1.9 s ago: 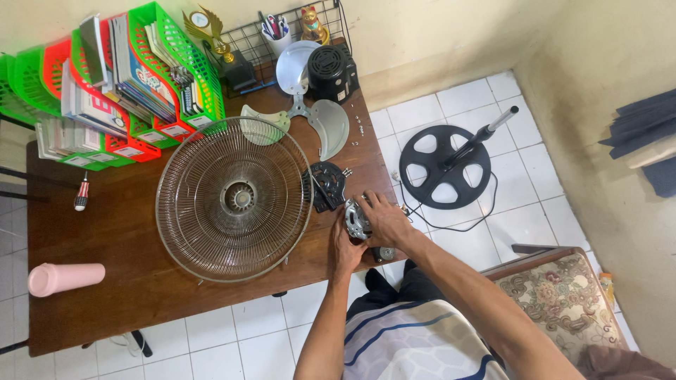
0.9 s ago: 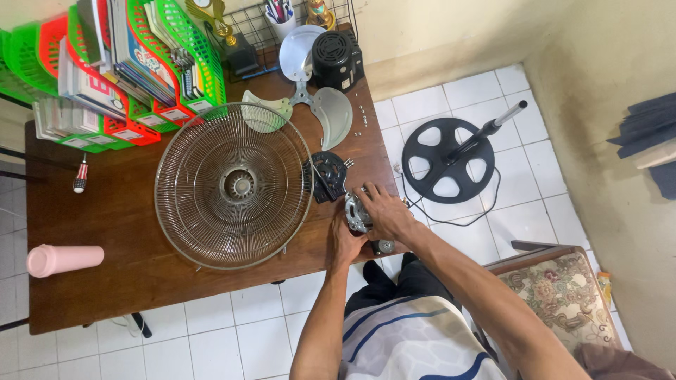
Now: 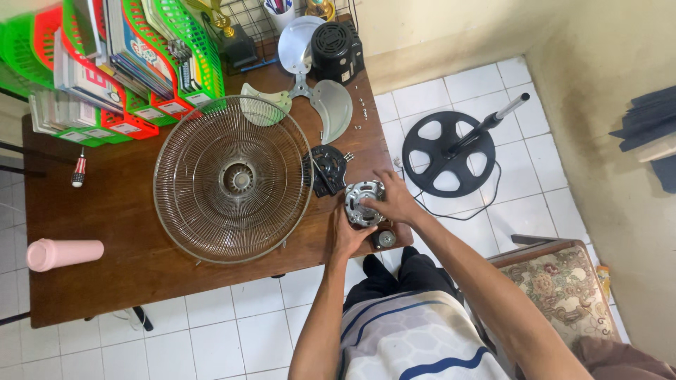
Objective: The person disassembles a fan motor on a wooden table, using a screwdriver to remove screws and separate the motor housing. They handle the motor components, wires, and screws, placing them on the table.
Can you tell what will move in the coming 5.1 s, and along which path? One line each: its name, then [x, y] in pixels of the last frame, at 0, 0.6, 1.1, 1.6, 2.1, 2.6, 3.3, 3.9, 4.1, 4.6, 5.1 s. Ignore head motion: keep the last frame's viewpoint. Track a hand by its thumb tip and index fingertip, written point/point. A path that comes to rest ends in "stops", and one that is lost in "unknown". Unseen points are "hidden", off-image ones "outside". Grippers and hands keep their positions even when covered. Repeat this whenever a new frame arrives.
left hand: [375, 229]/[348, 198] [364, 202]/[350, 197] [363, 202]/[347, 201] [365, 199]/[349, 199] [349, 216]/[344, 203] [357, 229]/[354, 212] [357, 237]/[358, 224] [357, 242]/[360, 225] [358, 243]/[361, 224] [361, 240]/[357, 233] [364, 238]/[364, 215]
right hand: [362, 204]/[374, 167] [367, 202]/[383, 183] [367, 202]/[382, 184] [369, 200]/[383, 184] [370, 220]/[371, 175] [372, 223]/[349, 179] [371, 230]/[352, 182] [365, 231]/[355, 181] [366, 232]/[356, 181] [362, 233]/[359, 181] [364, 227]/[346, 170]

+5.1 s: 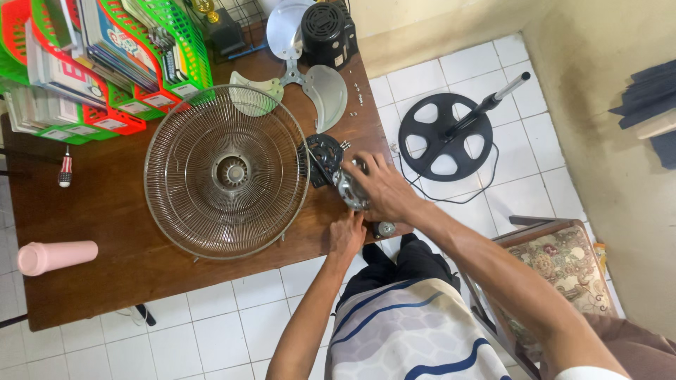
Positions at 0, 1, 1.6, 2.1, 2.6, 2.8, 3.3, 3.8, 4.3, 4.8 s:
silver metal motor end cover: [354, 187] [392, 184] [416, 201] [423, 212] [387, 227] [370, 232] [332, 246] [314, 233] [315, 221] [323, 223]
left hand: [364, 230]/[363, 207] [363, 199]/[358, 182] [397, 231]/[377, 194] [408, 251]/[377, 212] [375, 269]/[342, 233] [351, 273]/[325, 238] [297, 273]/[285, 242] [294, 268]/[273, 241] [339, 261]/[324, 225] [306, 254]/[304, 229]
right hand: [364, 220]/[342, 163] [427, 174]/[392, 172] [465, 178]/[424, 177] [489, 198]/[444, 180] [440, 216]/[412, 194] [420, 222]/[397, 205] [374, 237]/[358, 225] [347, 259]/[345, 230] [325, 267]/[338, 239] [347, 268]/[344, 247]

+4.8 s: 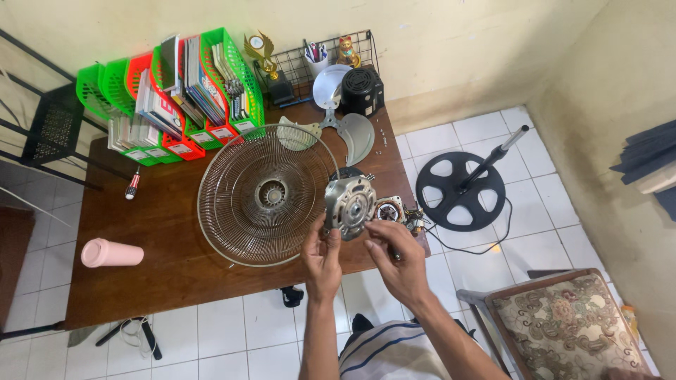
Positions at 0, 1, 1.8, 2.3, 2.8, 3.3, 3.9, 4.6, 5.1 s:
silver metal motor end cover: [352, 207] [368, 224] [357, 231] [354, 245] [346, 241] [340, 232] stops
left hand: [337, 232]/[335, 214] [346, 224]/[361, 214] [339, 245]/[339, 229] [346, 260]/[341, 250] [339, 254]/[330, 247] [336, 246]/[322, 234] [344, 258]/[328, 245] [345, 260]/[328, 244] [346, 268]/[331, 249]
right hand: [370, 244]/[368, 225] [394, 240]/[393, 218] [381, 235]/[380, 212] [368, 250]/[374, 233] [355, 251]/[361, 233] [349, 245]/[356, 226] [351, 259]/[360, 234] [347, 262]/[357, 233] [369, 253]/[372, 234]

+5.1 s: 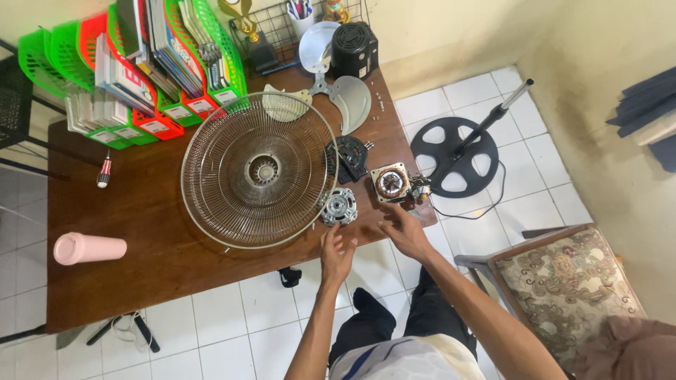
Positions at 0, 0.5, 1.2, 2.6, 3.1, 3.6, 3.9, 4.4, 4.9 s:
left hand: [354, 242]/[336, 223] [383, 231]/[370, 208] [407, 208]/[389, 185] [409, 197]/[389, 170] [407, 200]/[388, 170] [411, 197]/[385, 169] [411, 199]/[387, 169] stops
right hand: [380, 224]/[381, 203] [411, 205]/[409, 197] [403, 180]/[413, 175] [408, 187]/[403, 178] [407, 190]/[407, 188] [407, 192]/[405, 183] [406, 188]/[407, 184] [404, 189]/[405, 188] [398, 185]/[399, 187]

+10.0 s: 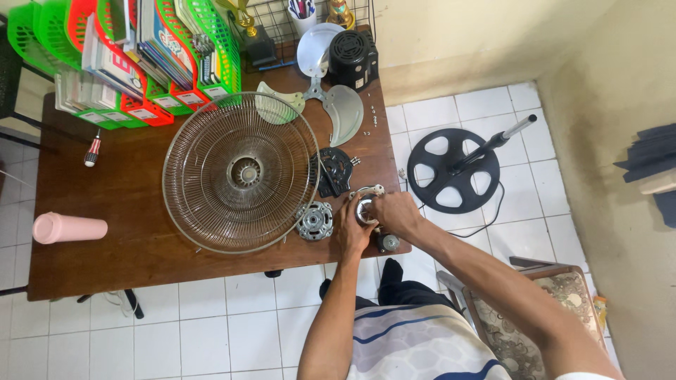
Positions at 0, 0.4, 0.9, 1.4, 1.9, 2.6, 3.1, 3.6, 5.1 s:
cylindrical motor rotor with shaft: [368, 209] [382, 204] [374, 207] [332, 249] [316, 261] [341, 277] [353, 276] [342, 254] [334, 232]
left hand: [377, 226]/[357, 193] [379, 221]/[356, 193] [349, 214]/[357, 198] [337, 286]/[322, 230] [329, 282]/[300, 241] [334, 290]/[329, 289] [331, 305]/[301, 268] [337, 269]/[329, 247] [334, 242]/[325, 236]
right hand: [376, 211]/[377, 212] [410, 200]/[412, 213] [410, 227]/[399, 244] [361, 252]/[349, 263] [351, 274]/[345, 246] [334, 301]/[348, 257] [364, 297]/[367, 255] [344, 268]/[350, 244] [338, 242]/[348, 224]

